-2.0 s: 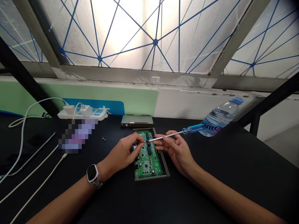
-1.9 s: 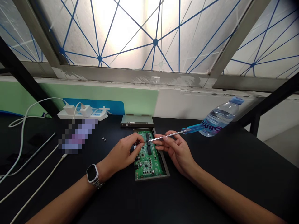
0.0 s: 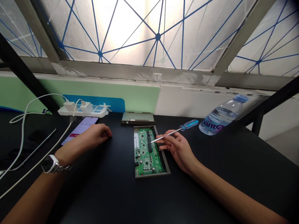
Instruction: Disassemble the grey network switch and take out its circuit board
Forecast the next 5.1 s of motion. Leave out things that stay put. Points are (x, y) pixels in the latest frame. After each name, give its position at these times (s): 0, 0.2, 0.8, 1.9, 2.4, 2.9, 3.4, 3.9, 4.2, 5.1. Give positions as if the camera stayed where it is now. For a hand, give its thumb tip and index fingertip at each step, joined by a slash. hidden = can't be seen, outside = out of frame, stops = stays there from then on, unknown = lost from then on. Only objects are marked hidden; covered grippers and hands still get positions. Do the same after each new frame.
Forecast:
blue-handled screwdriver: (177, 131) (176, 131) (175, 131) (177, 130) (179, 127) (180, 124) (154, 95) (150, 103) (152, 102) (148, 103)
green circuit board: (150, 152) (150, 152) (150, 152) (150, 152) (150, 152) (152, 152) (155, 154) (156, 155) stops
grey metal switch base tray: (151, 152) (151, 152) (151, 152) (151, 152) (151, 151) (153, 152) (156, 153) (158, 155) stops
left hand: (108, 139)/(110, 137) (107, 140)/(111, 136) (110, 137)/(110, 137) (136, 139)/(143, 126) (134, 150)/(136, 141) (135, 153)/(135, 145) (138, 153)/(138, 145) (139, 154)/(139, 146) stops
right hand: (164, 134)/(167, 134) (164, 134)/(167, 134) (163, 133)/(167, 135) (164, 133)/(168, 133) (165, 131)/(169, 132) (166, 129)/(170, 131) (143, 112)/(149, 113) (143, 118)/(146, 120) (144, 117)/(148, 119) (143, 119)/(144, 120)

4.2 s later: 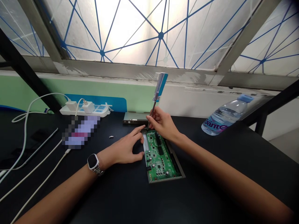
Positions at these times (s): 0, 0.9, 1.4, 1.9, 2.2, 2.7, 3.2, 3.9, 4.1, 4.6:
green circuit board: (160, 156) (160, 156) (160, 156) (160, 156) (160, 156) (167, 153) (167, 153) (166, 154) (166, 155) (159, 153)
left hand: (142, 154)/(143, 146) (142, 154)/(143, 146) (142, 153)/(143, 146) (142, 153)/(142, 146) (148, 151)/(143, 147) (146, 146)/(144, 146) (145, 140)/(144, 144) (143, 134)/(145, 133) (143, 132)/(146, 132) (143, 127)/(147, 128)
right hand: (147, 117)/(151, 119) (146, 119)/(147, 120) (145, 112)/(147, 108) (146, 102)/(155, 103) (146, 102)/(156, 105) (147, 103)/(152, 106) (148, 104)/(152, 106) (150, 101)/(156, 106) (150, 102)/(154, 105) (149, 104)/(152, 102)

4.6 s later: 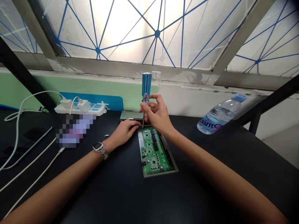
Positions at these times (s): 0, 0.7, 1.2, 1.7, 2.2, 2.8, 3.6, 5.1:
left hand: (139, 126)/(142, 127) (146, 122)/(149, 124) (146, 122)/(149, 122) (147, 121)/(146, 123) (145, 121)/(142, 124) (144, 121)/(147, 122) (147, 121)/(147, 123) (146, 121)/(146, 125)
right hand: (143, 102)/(147, 101) (142, 114)/(146, 111) (143, 117)/(143, 117) (141, 118)/(142, 119) (140, 118)/(144, 120) (142, 118)/(143, 119) (139, 117)/(143, 118) (138, 117)/(138, 116)

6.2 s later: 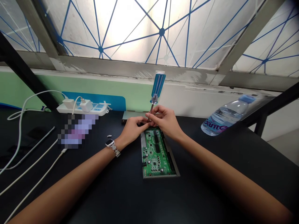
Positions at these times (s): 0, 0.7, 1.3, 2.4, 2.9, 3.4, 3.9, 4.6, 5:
blue-handled screwdriver: (154, 101) (153, 101) (171, 103) (184, 129) (181, 129) stops
small silver screw: hidden hidden (145, 132) (146, 139) (144, 138) (118, 134) (111, 137) hidden hidden
left hand: (152, 123)/(152, 124) (152, 123)/(151, 125) (142, 129)/(143, 127) (143, 141)/(144, 140) (142, 139)/(144, 140) (117, 134)/(117, 135) (109, 137)/(109, 137) (110, 136)/(112, 138) (111, 136)/(114, 138)
right hand: (145, 115)/(151, 115) (145, 115)/(147, 117) (158, 113)/(157, 114) (170, 132)/(176, 130) (170, 131)/(172, 130) stops

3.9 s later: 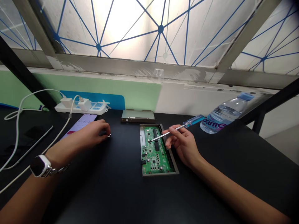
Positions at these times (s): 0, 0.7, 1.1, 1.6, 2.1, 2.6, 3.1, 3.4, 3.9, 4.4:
blue-handled screwdriver: (180, 128) (180, 128) (180, 128) (178, 137) (174, 144) stops
green circuit board: (155, 151) (155, 151) (155, 151) (155, 151) (155, 151) (157, 147) (153, 146) (150, 145) (146, 138) (146, 138)
left hand: (108, 136)/(108, 136) (109, 135)/(111, 137) (110, 135)/(113, 137) (138, 168)/(141, 127) (148, 184)/(146, 137) (152, 178)/(144, 135) (151, 168)/(143, 140) (141, 129)/(141, 133) (143, 129)/(154, 129) (145, 135)/(145, 125)
right hand: (169, 128)/(172, 130) (169, 128)/(172, 130) (169, 128)/(171, 130) (169, 129)/(180, 139) (170, 138)/(176, 143) (153, 138)/(160, 142) (151, 136)/(157, 143) (147, 133)/(154, 140) (144, 125)/(152, 137) (154, 131)/(154, 134)

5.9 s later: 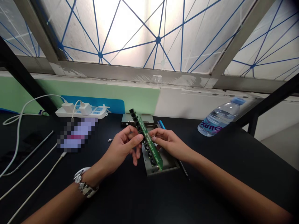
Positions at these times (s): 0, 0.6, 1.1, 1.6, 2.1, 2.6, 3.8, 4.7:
green circuit board: (146, 140) (150, 127) (145, 144) (148, 142) (146, 143) (146, 133) (143, 141) (144, 138)
left hand: (144, 135)/(138, 138) (133, 126)/(138, 134) (135, 129)/(137, 126) (139, 137)/(137, 129) (144, 138)/(143, 127) (138, 130)/(138, 125) (141, 133)/(148, 130) (145, 136)/(140, 123)
right hand: (150, 138)/(149, 138) (162, 130)/(164, 130) (163, 141)/(158, 142) (159, 135)/(162, 129) (146, 162)/(151, 147) (153, 139)/(154, 139) (143, 141)/(149, 151) (142, 155)/(152, 148)

